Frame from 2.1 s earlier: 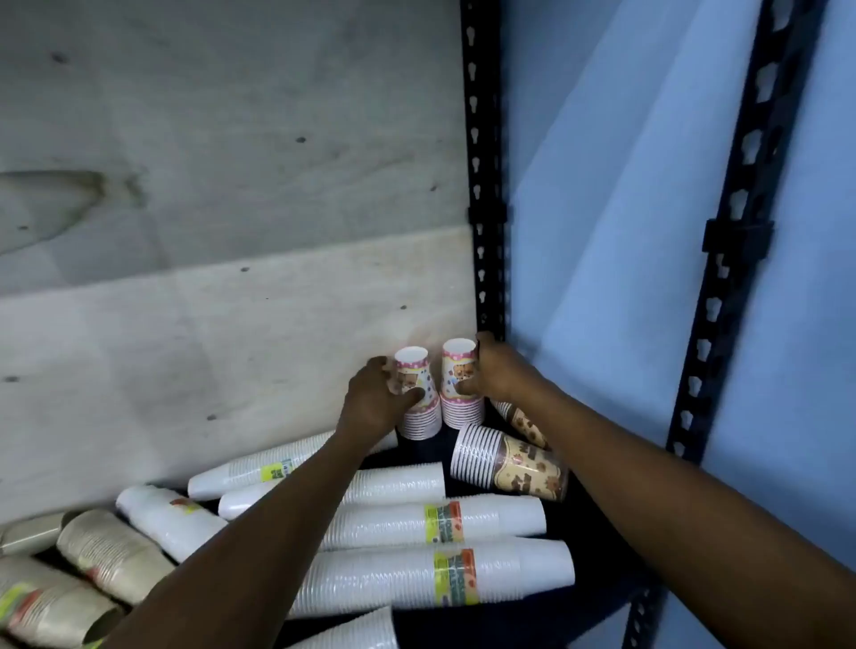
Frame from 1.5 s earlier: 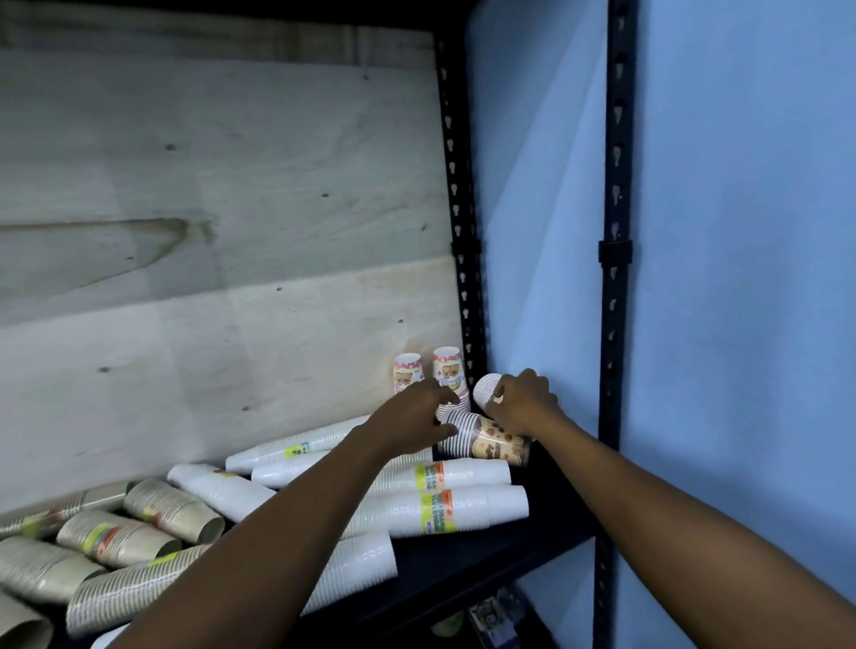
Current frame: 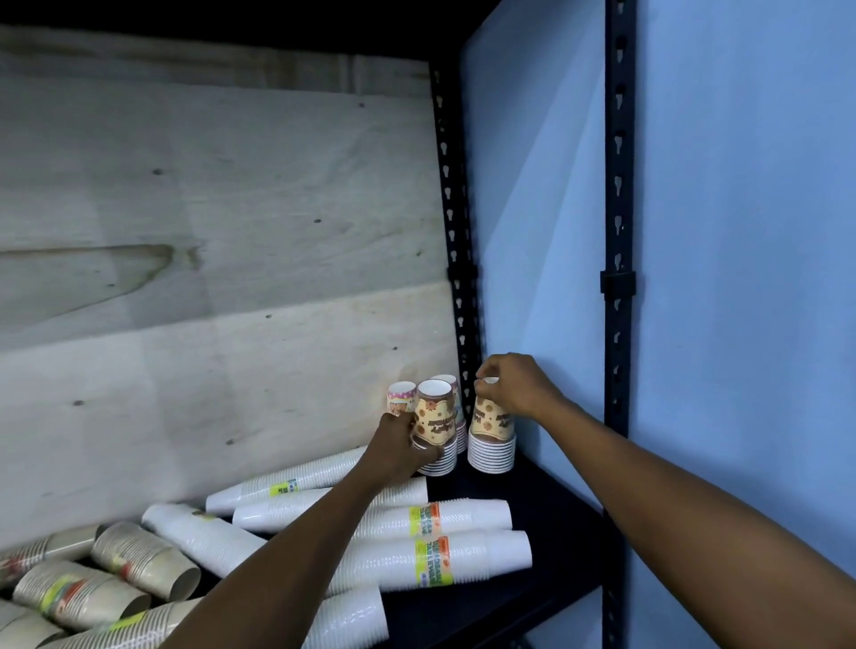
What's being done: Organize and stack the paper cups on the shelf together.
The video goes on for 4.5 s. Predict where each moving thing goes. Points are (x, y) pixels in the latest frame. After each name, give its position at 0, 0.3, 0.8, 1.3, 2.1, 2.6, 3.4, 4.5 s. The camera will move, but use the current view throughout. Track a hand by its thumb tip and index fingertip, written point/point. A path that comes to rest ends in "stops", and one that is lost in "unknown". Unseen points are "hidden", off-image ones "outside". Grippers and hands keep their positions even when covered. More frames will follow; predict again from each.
brown patterned cup stack: (435, 426) (441, 433) (442, 437) stops
brown patterned cup stack: (492, 426) (488, 435) (486, 436) (484, 444) stops
tall white cup stack: (288, 484) (288, 484) (288, 484) (288, 484) (272, 489) (251, 485) (279, 425) (292, 415)
tall white cup stack: (314, 504) (314, 504) (314, 504) (314, 504) (295, 512) (298, 490) (342, 403) (335, 414)
left hand: (436, 451)/(428, 421) (448, 455)/(433, 430) (442, 451)/(417, 441) (322, 462)/(309, 478) (234, 504)/(248, 475) (226, 503)/(233, 485) (270, 369)/(249, 349) (285, 362)/(252, 345)
right hand: (476, 387)/(478, 378) (468, 400)/(469, 392) (462, 395)/(465, 386) (381, 448)/(371, 438) (305, 511)/(312, 484) (319, 494)/(307, 465) (345, 400)/(357, 368) (344, 406)/(366, 378)

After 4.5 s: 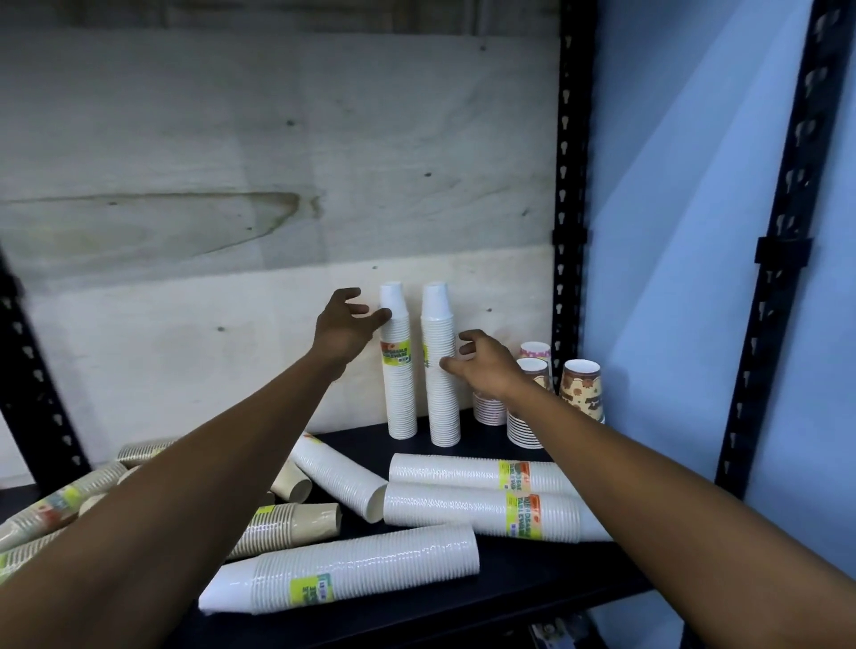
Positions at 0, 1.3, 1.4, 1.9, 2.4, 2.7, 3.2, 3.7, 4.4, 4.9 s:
tall white cup stack: (484, 474) (509, 472) (509, 473) (489, 408) (432, 384) (424, 382) stops
tall white cup stack: (498, 513) (501, 507) (501, 509) (497, 460) (486, 388) (482, 378) stops
tall white cup stack: (334, 475) (334, 475) (334, 475) (334, 475) (334, 475) (334, 475) (334, 475) (334, 475) (347, 493) (347, 482)
tall white cup stack: (340, 570) (340, 570) (340, 570) (340, 570) (340, 570) (340, 570) (340, 570) (340, 570) (338, 575) (321, 562)
left hand: (390, 311)/(359, 293) (499, 479)/(510, 456) (500, 481)/(512, 455) (492, 429)/(488, 386) (439, 388)/(425, 361) (435, 386)/(418, 358) (436, 383)/(422, 360) (382, 442)/(376, 427) (313, 474)/(344, 450) (305, 461)/(333, 439)
right hand: (442, 359)/(462, 335) (589, 547)/(572, 486) (590, 548)/(574, 489) (572, 448)/(568, 410) (489, 343)/(503, 310) (475, 324)/(492, 297) (465, 326)/(483, 312) (484, 407)/(515, 397) (421, 577)/(408, 522) (406, 566)/(393, 507)

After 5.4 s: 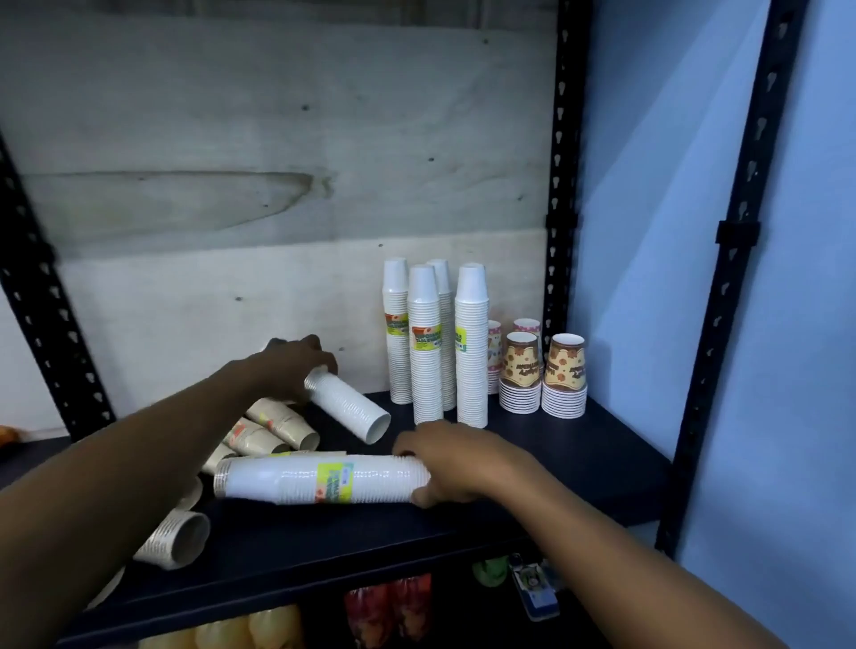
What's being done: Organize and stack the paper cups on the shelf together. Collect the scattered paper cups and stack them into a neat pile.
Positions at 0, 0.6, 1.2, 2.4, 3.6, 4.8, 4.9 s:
tall white cup stack: (337, 399) (330, 333) (344, 351) (319, 334) stops
tall white cup stack: (325, 479) (406, 360) (400, 361) (393, 357) stops
beige paper cup stack: (284, 474) (284, 474) (284, 474) (284, 474) (269, 460) (308, 382) (311, 384)
beige paper cup stack: (284, 423) (284, 423) (284, 423) (284, 423) (253, 400) (327, 421) (325, 422)
left hand: (312, 401)/(333, 377) (312, 341)/(346, 337) (328, 358)/(362, 351) (233, 471)/(254, 451) (263, 481)/(272, 433) (322, 398)/(303, 378) (325, 398)/(304, 378)
right hand: (412, 497)/(394, 449) (400, 411)/(418, 384) (395, 415)/(416, 388) (355, 443)/(366, 416) (287, 393)/(296, 374) (329, 390)/(343, 355) (328, 389)/(342, 360)

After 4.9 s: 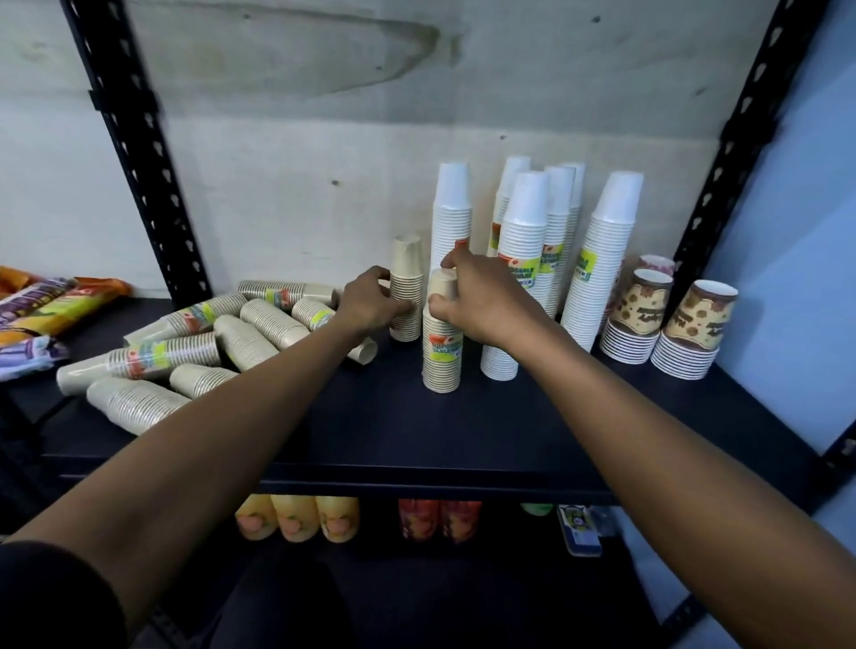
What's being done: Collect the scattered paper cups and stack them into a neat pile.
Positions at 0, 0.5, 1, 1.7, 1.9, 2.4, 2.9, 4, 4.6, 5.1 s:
beige paper cup stack: (407, 289) (407, 290) (407, 259) stops
beige paper cup stack: (277, 325) (277, 325) (277, 325) (279, 339) (289, 332) (283, 288) (244, 292) (362, 255) (353, 269) (353, 269)
beige paper cup stack: (328, 325) (328, 325) (328, 325) (323, 323) (328, 314) (330, 308) (355, 327) (387, 302) stops
left hand: (416, 306)/(395, 282) (416, 311)/(395, 289) (352, 302)/(352, 298) (281, 326)/(305, 318) (303, 337)/(320, 333) (298, 319)/(317, 293) (305, 287)/(301, 249) (378, 263)/(369, 244) (325, 292)/(319, 296) (161, 372)/(161, 365)
right hand: (433, 296)/(450, 268) (428, 293)/(441, 260) (382, 288)/(396, 272) (346, 351)/(360, 323) (347, 356)/(353, 303) (339, 324)/(342, 295) (351, 279)/(363, 256) (386, 273)/(393, 249) (343, 254)/(355, 242) (274, 363)/(298, 349)

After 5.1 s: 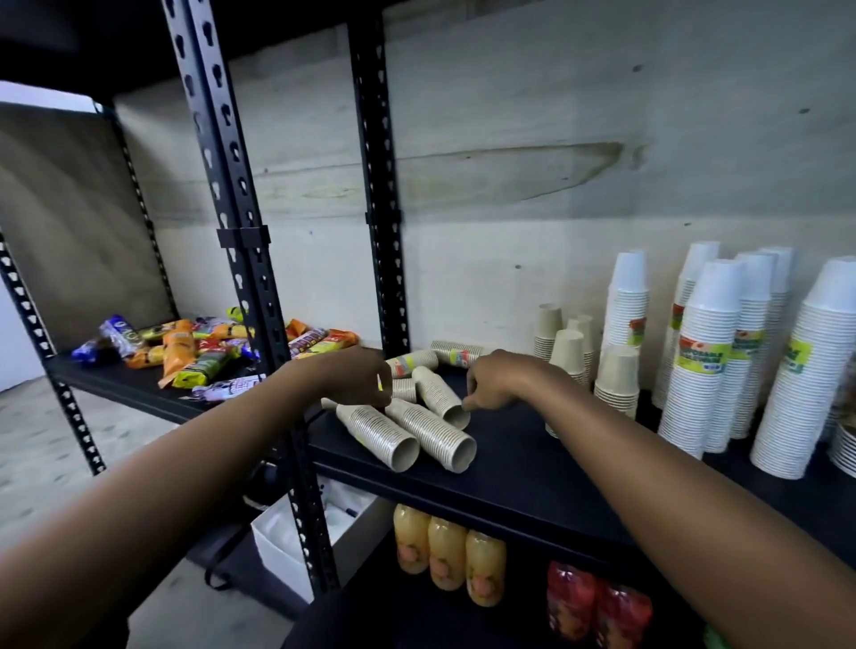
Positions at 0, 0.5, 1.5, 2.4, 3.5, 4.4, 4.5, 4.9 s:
beige paper cup stack: (377, 434) (379, 435) (402, 398) (516, 364) (489, 383) stops
beige paper cup stack: (431, 434) (431, 433) (461, 412) (537, 410) (524, 424) stops
beige paper cup stack: (408, 363) (408, 363) (408, 363) (408, 363) hidden (389, 363) stops
left hand: (387, 401)/(385, 396) (373, 387)/(328, 406) (413, 367)/(380, 351) (526, 362)/(515, 334) (432, 363)/(424, 355) (375, 371)/(362, 369) (380, 372)/(364, 363) (385, 384)/(367, 375)
right hand: (462, 408)/(478, 400) (425, 429)/(438, 395) (460, 426)/(472, 389) (532, 432)/(556, 397) (469, 416)/(496, 439) (442, 353)/(452, 343) (448, 351)/(456, 341) (470, 368)/(472, 359)

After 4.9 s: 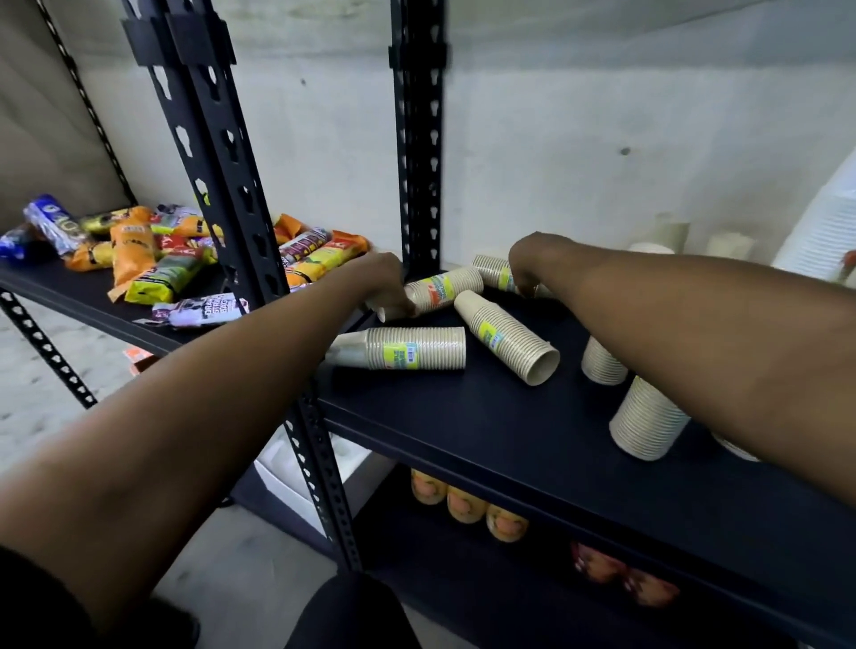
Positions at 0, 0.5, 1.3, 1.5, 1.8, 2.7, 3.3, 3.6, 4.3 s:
beige paper cup stack: (508, 276) (482, 251) (444, 233) (439, 241) (439, 241) (457, 240) stops
beige paper cup stack: (431, 292) (431, 265) (408, 254) (409, 254) (411, 252) (435, 251) stops
beige paper cup stack: (397, 348) (397, 348) (397, 348) (397, 348) (397, 348) (399, 350) (404, 348) (429, 326) (351, 329)
beige paper cup stack: (507, 337) (507, 337) (507, 337) (507, 337) (507, 337) (508, 341) (506, 337) (491, 309) (387, 284)
left hand: (418, 314)/(391, 299) (420, 258)/(398, 233) (411, 239)/(394, 201) (411, 241)/(397, 201) (411, 242)/(382, 189) (362, 349)/(365, 315) (354, 358)/(364, 316) (390, 325)/(391, 282) (351, 284)/(362, 235)
right hand: (530, 297)/(535, 285) (481, 239)/(505, 216) (427, 217)/(454, 184) (421, 225)/(445, 193) (421, 229)/(448, 204) (510, 344)/(538, 323) (500, 353)/(517, 321) (480, 329)/(509, 295) (388, 316)/(396, 277)

